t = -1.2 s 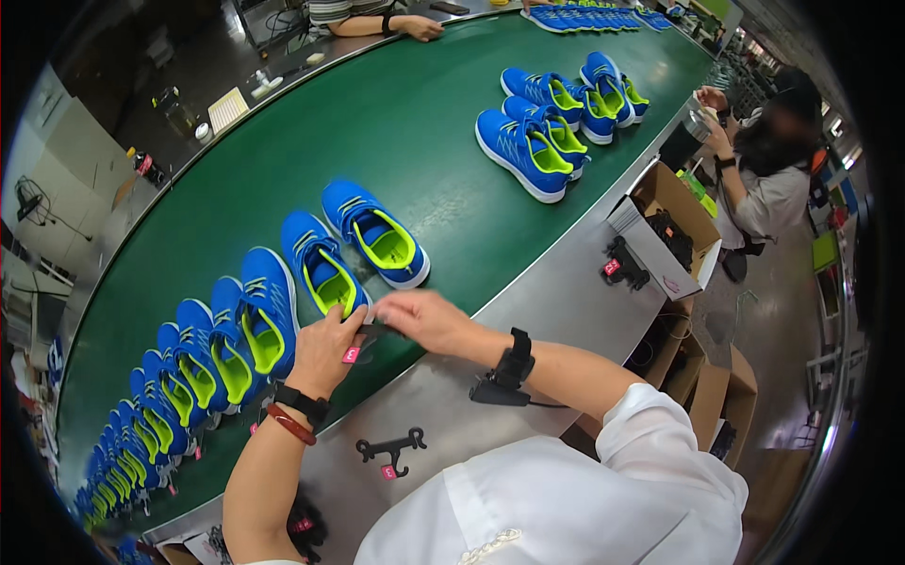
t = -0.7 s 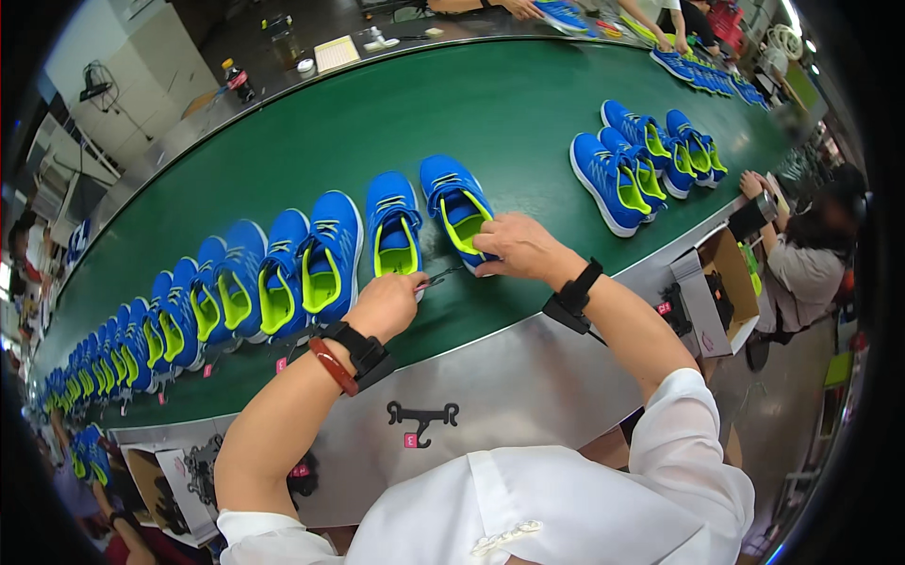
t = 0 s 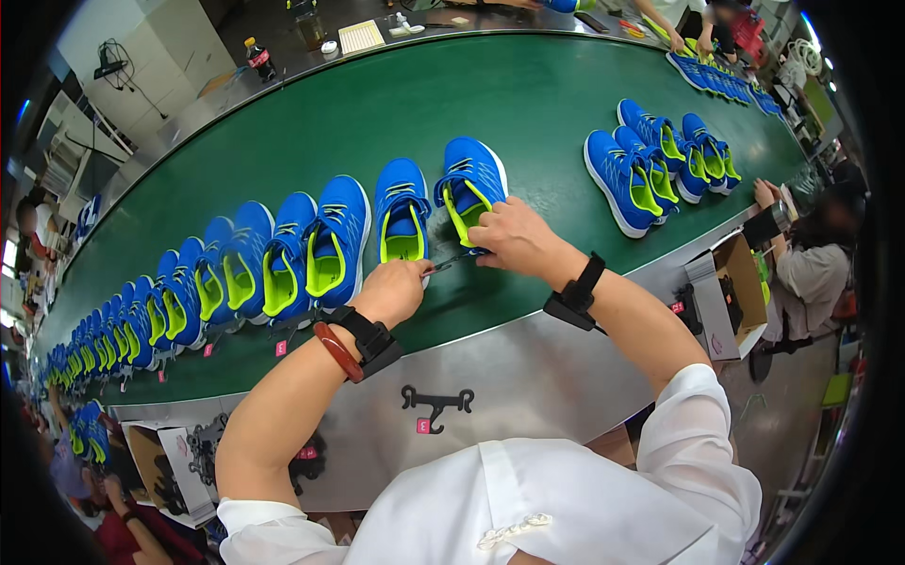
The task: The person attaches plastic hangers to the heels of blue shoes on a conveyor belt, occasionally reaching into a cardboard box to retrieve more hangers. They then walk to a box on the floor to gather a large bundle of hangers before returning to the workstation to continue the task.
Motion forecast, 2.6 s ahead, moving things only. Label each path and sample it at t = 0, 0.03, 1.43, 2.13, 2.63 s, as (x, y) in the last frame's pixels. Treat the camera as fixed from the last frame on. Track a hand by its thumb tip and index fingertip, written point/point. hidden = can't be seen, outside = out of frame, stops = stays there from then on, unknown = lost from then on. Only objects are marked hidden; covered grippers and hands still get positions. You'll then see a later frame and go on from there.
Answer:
blue shoe with lime lining: (403, 218) (403, 218) (380, 221) stops
blue shoe with lime lining: (472, 192) (472, 192) (432, 209) stops
black plastic hanger with pink label: (447, 264) (447, 264) (408, 290) (423, 283) hidden
blue shoe with lime lining: (619, 182) (619, 182) (602, 187) (492, 208) (491, 206)
blue shoe with lime lining: (648, 171) (648, 171) (635, 166) (531, 180) (533, 196)
left hand: (417, 278)/(430, 270) (417, 278)/(429, 270) (379, 305)/(396, 285) (387, 278)/(410, 253) (491, 263)/(498, 246)
right hand: (483, 261)/(482, 245) (481, 261)/(480, 245) (628, 200)/(638, 185) (526, 215)/(531, 200) (481, 390)/(476, 382)

